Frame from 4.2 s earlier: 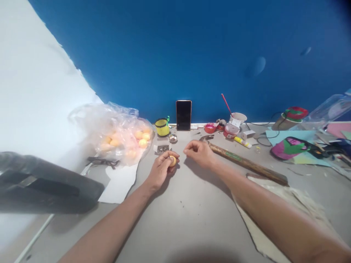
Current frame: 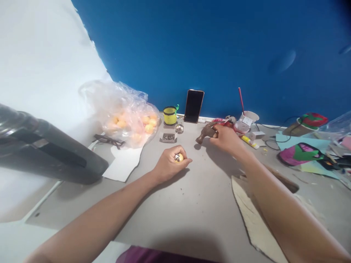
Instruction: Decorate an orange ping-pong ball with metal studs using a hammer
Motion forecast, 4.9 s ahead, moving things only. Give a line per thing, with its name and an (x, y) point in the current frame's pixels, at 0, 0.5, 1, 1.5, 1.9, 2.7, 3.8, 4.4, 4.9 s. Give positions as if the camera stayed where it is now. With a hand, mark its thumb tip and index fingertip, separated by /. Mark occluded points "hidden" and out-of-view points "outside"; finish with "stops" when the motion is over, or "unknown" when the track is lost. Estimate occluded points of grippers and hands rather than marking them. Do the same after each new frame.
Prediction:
orange ping-pong ball with studs: (179, 157) (180, 157) (186, 155) (189, 155) (184, 151) (185, 147) (184, 156) stops
left hand: (190, 160)/(183, 162) (191, 160)/(184, 162) (191, 158)/(193, 151) (190, 154)/(193, 151) (188, 155)/(187, 148) (184, 155)/(180, 139) (190, 158)/(187, 157) (190, 159)/(191, 154) (190, 160)/(187, 159)
right hand: (213, 139)/(212, 136) (215, 140)/(216, 140) (213, 140)/(216, 140) (212, 139)/(215, 138) (212, 140)/(215, 138) (212, 139)/(214, 136) (212, 137)/(214, 135) (199, 134)/(198, 135) (172, 136)/(169, 137)

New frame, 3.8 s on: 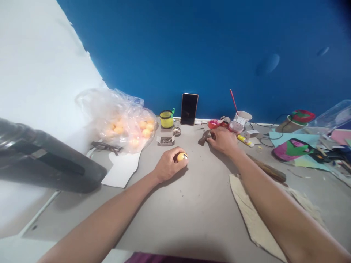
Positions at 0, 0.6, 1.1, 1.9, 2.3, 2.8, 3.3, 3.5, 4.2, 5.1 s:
orange ping-pong ball with studs: (182, 158) (184, 157) (184, 159) (184, 157) (185, 157) (184, 157) (183, 156) (183, 156) (172, 151) (172, 151)
small metal stud: hidden hidden hidden hidden hidden hidden hidden (167, 136) (183, 149) (181, 152)
left hand: (188, 160)/(185, 159) (187, 161)/(189, 156) (188, 162)/(186, 161) (188, 161)/(184, 159) (188, 161)/(183, 161) (188, 161)/(183, 162) (187, 159)/(187, 157) (186, 159)/(187, 158) (183, 149)/(179, 154) (183, 151)/(180, 156)
right hand: (208, 138)/(211, 135) (196, 136)/(195, 137) (169, 139)/(167, 141) (166, 139)/(165, 139) (168, 140)/(167, 140) (167, 139)/(167, 140) (169, 136)/(169, 137) (170, 136)/(168, 137) (185, 150)/(188, 155) (182, 152)/(184, 154)

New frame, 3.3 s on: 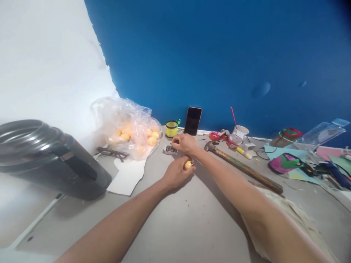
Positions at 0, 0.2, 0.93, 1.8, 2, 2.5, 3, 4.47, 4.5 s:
orange ping-pong ball with studs: (189, 164) (188, 165) (179, 159) (179, 159) (180, 162) (183, 158) (186, 156) stops
small metal stud: hidden (173, 144) (189, 158) (188, 161) (190, 159) (192, 155) (194, 154) (193, 157) (193, 157)
left hand: (193, 168)/(192, 166) (192, 167)/(192, 167) (190, 158)/(186, 163) (190, 160)/(186, 164) (186, 155)/(186, 159) (184, 151)/(186, 152) (192, 160)/(188, 152) (188, 155)/(187, 154) (188, 155)/(187, 154)
right hand: (175, 145)/(174, 146) (175, 145)/(174, 146) (191, 159)/(193, 164) (188, 161)/(190, 162) (191, 159)/(193, 161) (193, 153)/(193, 153) (195, 153)/(195, 152) (195, 157)/(194, 157) (195, 157)/(194, 157)

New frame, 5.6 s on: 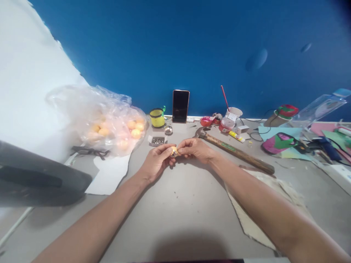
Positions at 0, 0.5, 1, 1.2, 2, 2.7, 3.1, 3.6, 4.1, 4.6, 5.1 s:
left hand: (176, 149)/(176, 147) (175, 148)/(174, 145) (176, 151)/(172, 146) (176, 150)/(173, 145) (173, 147)/(174, 145) (176, 149)/(178, 148) (176, 152)/(177, 147) (173, 154)/(177, 151) (172, 147)/(172, 141) (173, 147)/(176, 141) (174, 148)/(176, 142)
right hand: (177, 152)/(178, 151) (177, 151)/(178, 150) (175, 151)/(178, 150) (176, 151)/(178, 151) (175, 158)/(169, 147) (172, 155)/(164, 148) (170, 156)/(166, 149) (169, 159)/(165, 150) (174, 148)/(169, 144) stops

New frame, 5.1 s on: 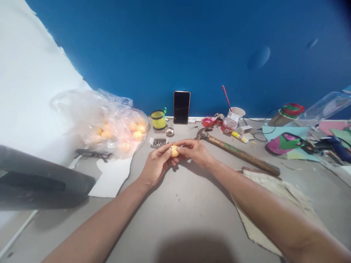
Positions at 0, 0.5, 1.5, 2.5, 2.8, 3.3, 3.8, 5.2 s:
left hand: (175, 150)/(178, 144) (176, 152)/(178, 145) (180, 154)/(179, 146) (179, 154)/(177, 146) (179, 157)/(177, 146) (180, 153)/(176, 145) (174, 150)/(175, 145) (175, 152)/(177, 148)
right hand: (175, 149)/(173, 147) (175, 149)/(174, 148) (175, 148)/(175, 148) (176, 152)/(175, 149) (176, 150)/(175, 148) (176, 148)/(175, 148) (175, 151)/(175, 149) (174, 151)/(178, 153)

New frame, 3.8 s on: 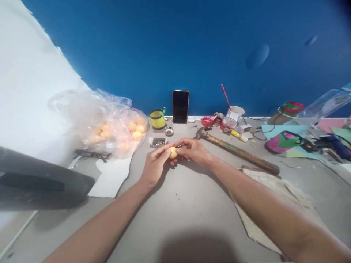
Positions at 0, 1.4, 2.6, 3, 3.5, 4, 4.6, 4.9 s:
claw hammer with wooden handle: (235, 150) (235, 150) (235, 150) (237, 151) (236, 149) (222, 138) (220, 144) (218, 146)
left hand: (173, 150)/(174, 144) (174, 151)/(176, 148) (180, 159)/(177, 150) (180, 160)/(177, 150) (179, 160)/(176, 149) (177, 160)/(175, 149) (177, 161)/(177, 156) (177, 162)/(177, 156)
right hand: (174, 150)/(175, 149) (173, 151)/(177, 152) (182, 149)/(180, 152) (195, 136)/(194, 135) (204, 139)/(209, 136) (199, 134)/(200, 129) (192, 141)/(193, 140) (192, 143)/(192, 141)

